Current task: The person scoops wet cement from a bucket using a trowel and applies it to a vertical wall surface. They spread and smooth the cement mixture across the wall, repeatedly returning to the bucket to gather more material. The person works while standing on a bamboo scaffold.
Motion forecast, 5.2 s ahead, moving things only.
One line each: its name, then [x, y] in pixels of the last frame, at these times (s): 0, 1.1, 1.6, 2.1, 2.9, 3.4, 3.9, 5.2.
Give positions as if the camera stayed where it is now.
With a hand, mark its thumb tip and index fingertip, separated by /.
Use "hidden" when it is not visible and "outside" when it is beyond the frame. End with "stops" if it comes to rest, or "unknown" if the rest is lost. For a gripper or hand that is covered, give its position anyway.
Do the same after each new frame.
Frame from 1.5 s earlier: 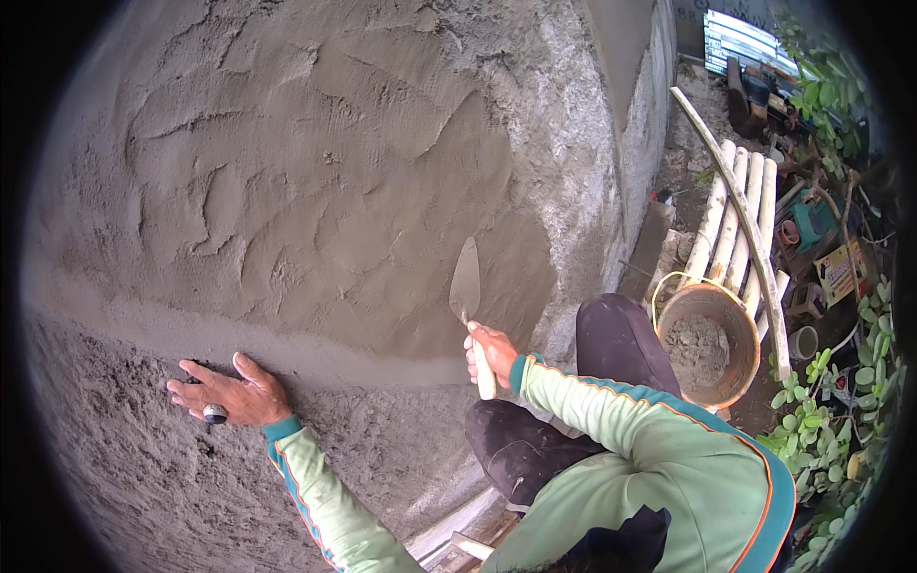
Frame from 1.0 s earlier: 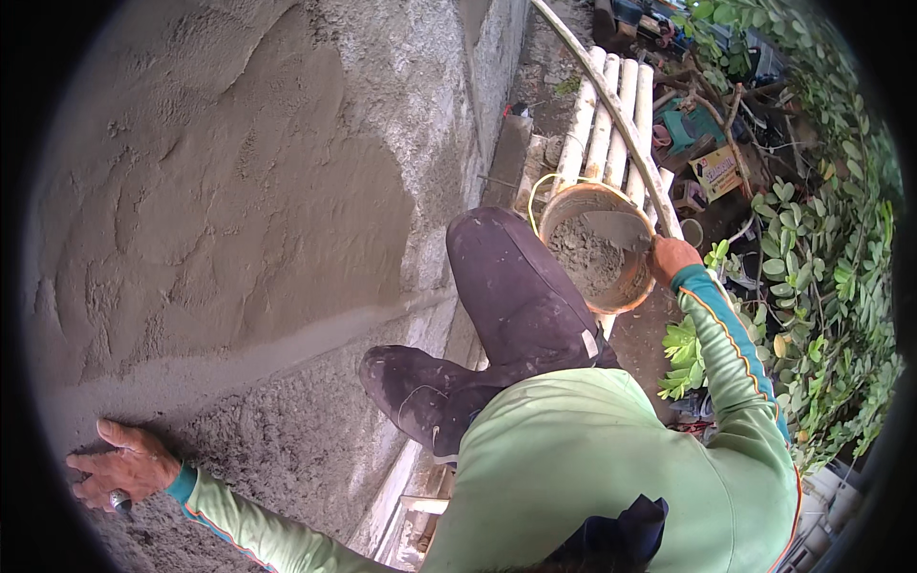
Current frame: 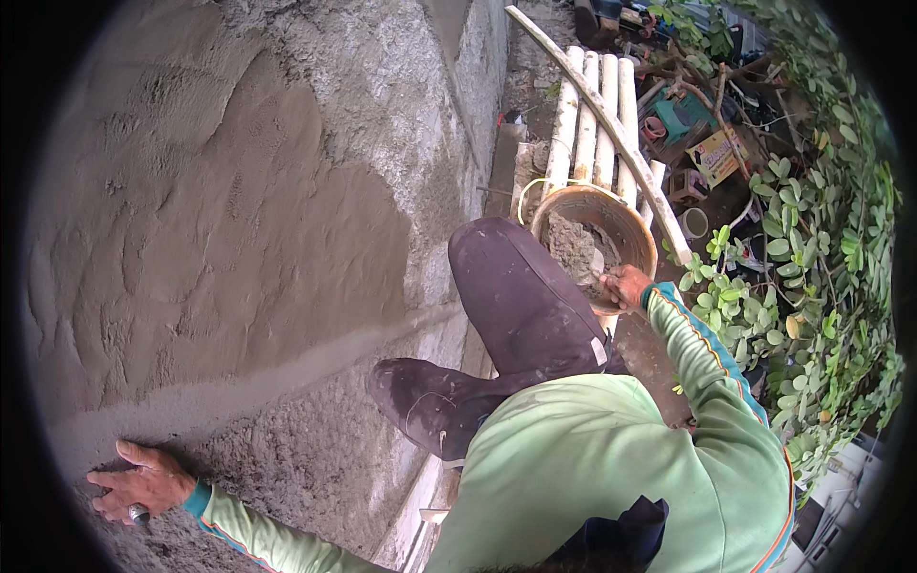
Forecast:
steel trowel with wooden handle: [599, 269] [595, 34] [304, 129] outside [266, 148] [194, 116] [623, 228] [606, 249]
right hand: [602, 280]/[606, 290] [533, 17]/[560, 10] [303, 178]/[312, 150] outside/[222, 29] [282, 148]/[275, 179] [215, 122]/[228, 155] [642, 241]/[649, 240] [607, 273]/[611, 273]

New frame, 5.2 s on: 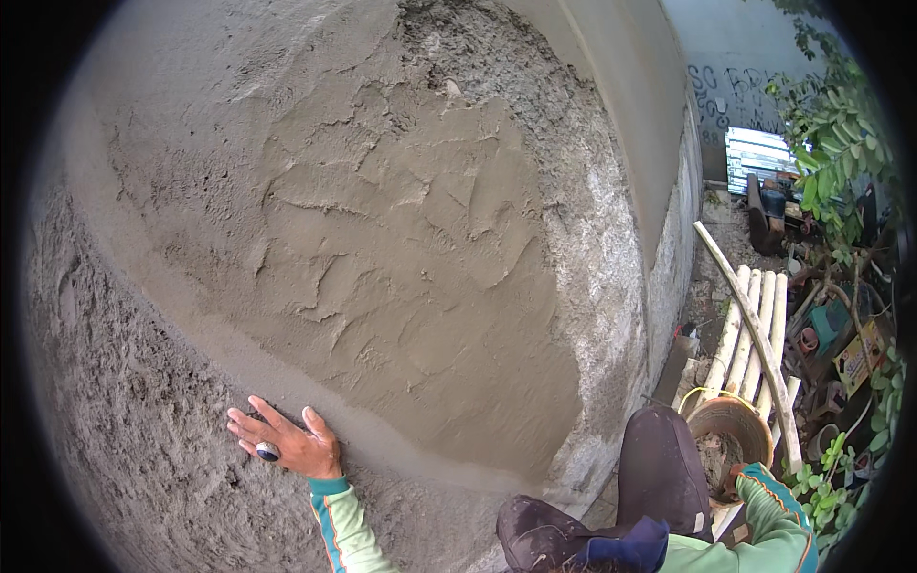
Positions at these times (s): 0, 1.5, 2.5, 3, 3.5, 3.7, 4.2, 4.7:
steel trowel with wooden handle: [731, 461] [735, 332] [550, 272] [538, 293] [507, 363] [619, 369] [736, 448] [733, 447]
right hand: [725, 482]/[729, 483] [717, 340]/[719, 327] [561, 275]/[551, 295] [540, 304]/[524, 321] [520, 370]/[512, 392] [628, 398]/[634, 403] [739, 460]/[740, 463] [748, 447]/[751, 449]

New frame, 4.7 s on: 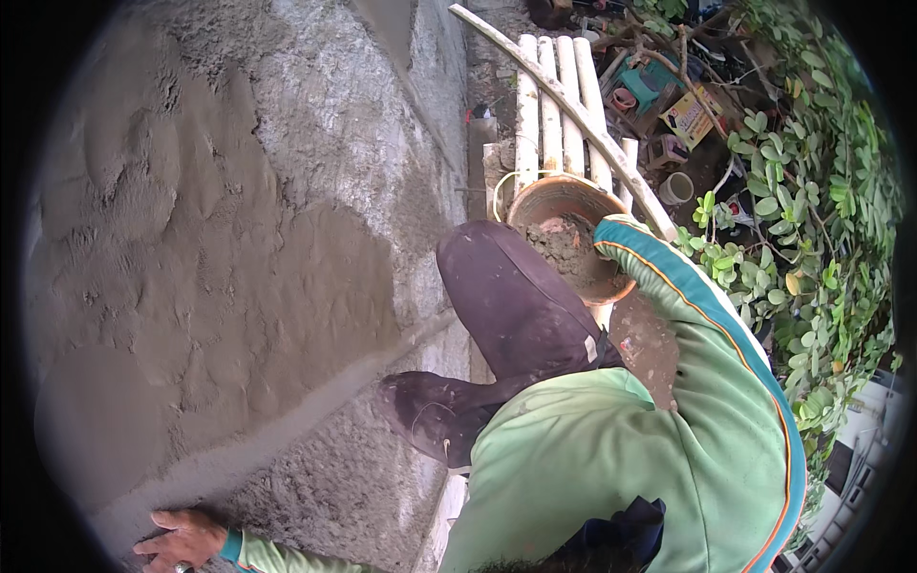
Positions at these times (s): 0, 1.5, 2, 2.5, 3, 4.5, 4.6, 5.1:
steel trowel with wooden handle: [585, 229] [531, 120] outside [261, 97] [221, 92] [246, 73] [241, 66] [257, 198]
right hand: [604, 226]/[608, 227] [543, 138]/[517, 130] [291, 45]/[315, 23] [269, 100]/[265, 117] [232, 95]/[233, 122] [261, 70]/[266, 98] [253, 65]/[259, 93] [268, 189]/[279, 216]

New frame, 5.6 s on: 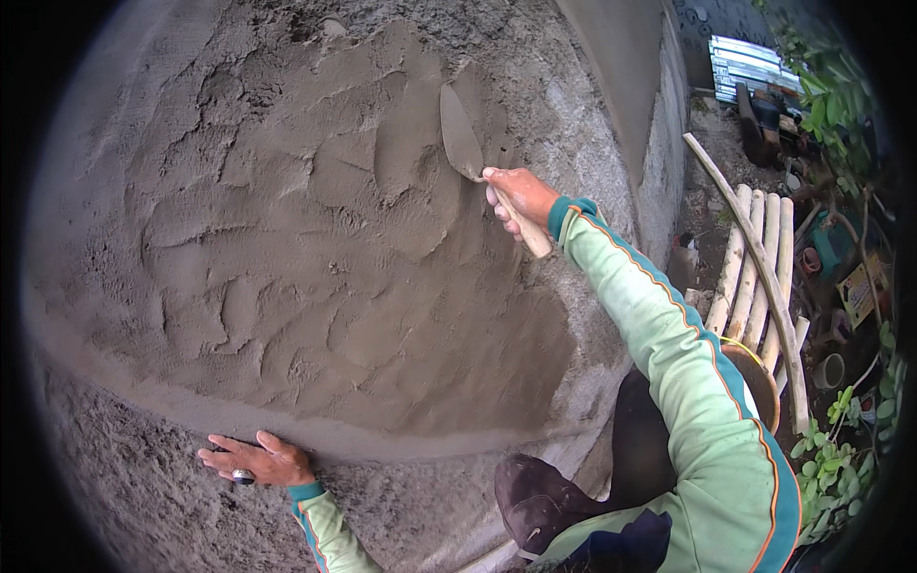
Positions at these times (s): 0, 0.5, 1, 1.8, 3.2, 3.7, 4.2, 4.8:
steel trowel with wooden handle: [474, 169] [468, 249] [491, 167] [533, 174] [513, 252] [522, 144] [488, 307] [398, 249]
right hand: [485, 171]/[495, 200] [487, 267]/[502, 268] [500, 189]/[513, 199] [540, 185]/[550, 193] [521, 258]/[521, 282] [529, 156]/[538, 163] [498, 315]/[504, 333] [402, 254]/[396, 284]

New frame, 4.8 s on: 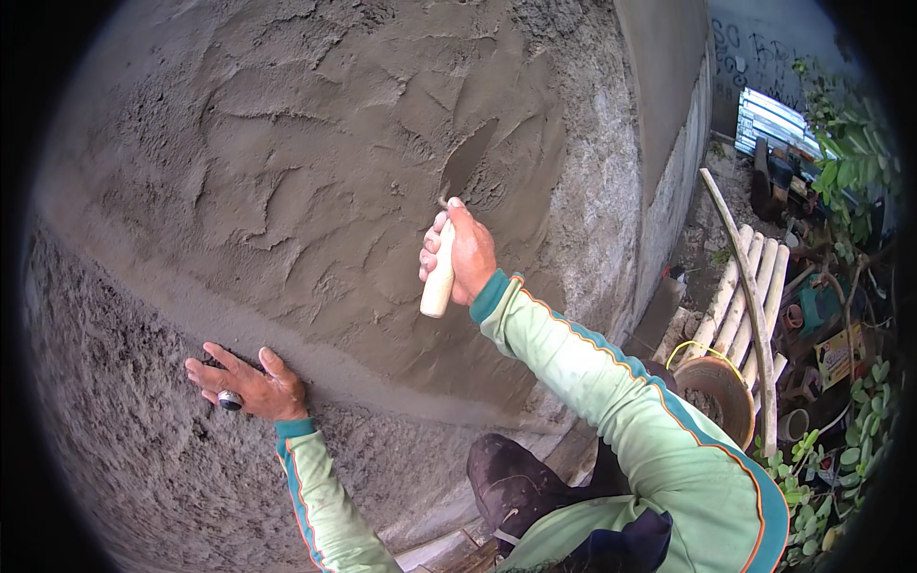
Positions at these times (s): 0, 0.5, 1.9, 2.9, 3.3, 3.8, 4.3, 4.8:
steel trowel with wooden handle: [453, 193] [490, 213] [507, 246] [510, 104] [474, 129] [637, 301] [731, 400] [722, 418]
right hand: [455, 199]/[442, 227] [501, 235]/[517, 239] [517, 257]/[524, 274] [521, 121]/[538, 128] [482, 132]/[491, 160] [642, 326]/[658, 324] [741, 410]/[743, 414] [725, 436]/[727, 440]

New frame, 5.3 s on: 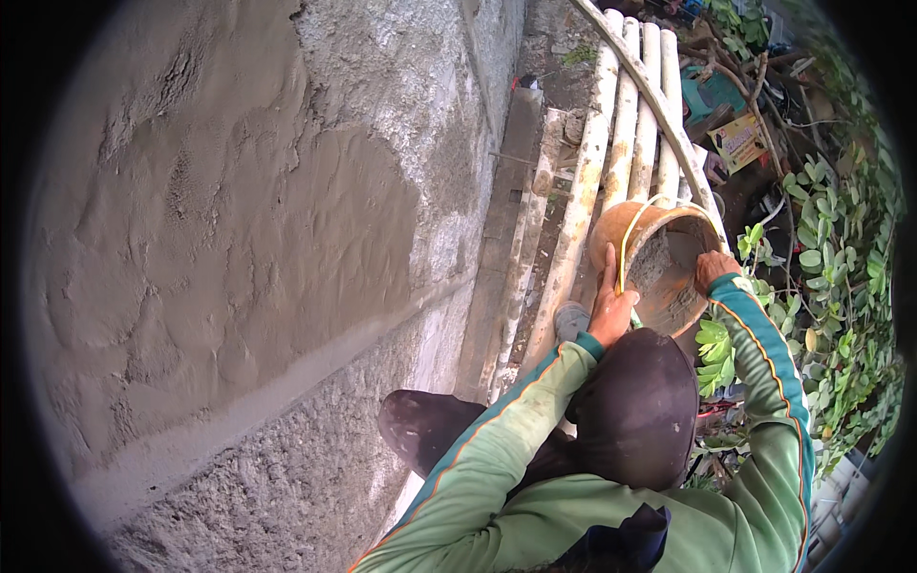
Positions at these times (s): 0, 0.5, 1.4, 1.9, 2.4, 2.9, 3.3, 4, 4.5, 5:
steel trowel with wooden handle: [691, 261] [610, 288] [599, 142] [368, 256] [381, 130] [334, 282] [314, 159] [289, 213] [490, 279] [475, 277]
orange bucket with yellow handle: [655, 268] [621, 248] [442, 331] [446, 363] [460, 347] [459, 355] [459, 352] [458, 353] [467, 324] [454, 306]
left hand: [629, 296]/[606, 246] [600, 300]/[570, 245] [434, 369]/[436, 359] [443, 391]/[449, 385] [452, 391]/[461, 383] [452, 394]/[461, 384] [455, 392]/[464, 385] [454, 387]/[464, 379] [453, 362]/[455, 360] [463, 355]/[416, 334]
right hand: [702, 270]/[707, 274] [613, 293]/[617, 311] [592, 158]/[581, 145] [382, 295]/[386, 268] [398, 129]/[389, 156] [358, 274]/[367, 279] [325, 165]/[335, 197] [302, 234]/[313, 258] [509, 286]/[517, 279] [493, 279]/[499, 276]

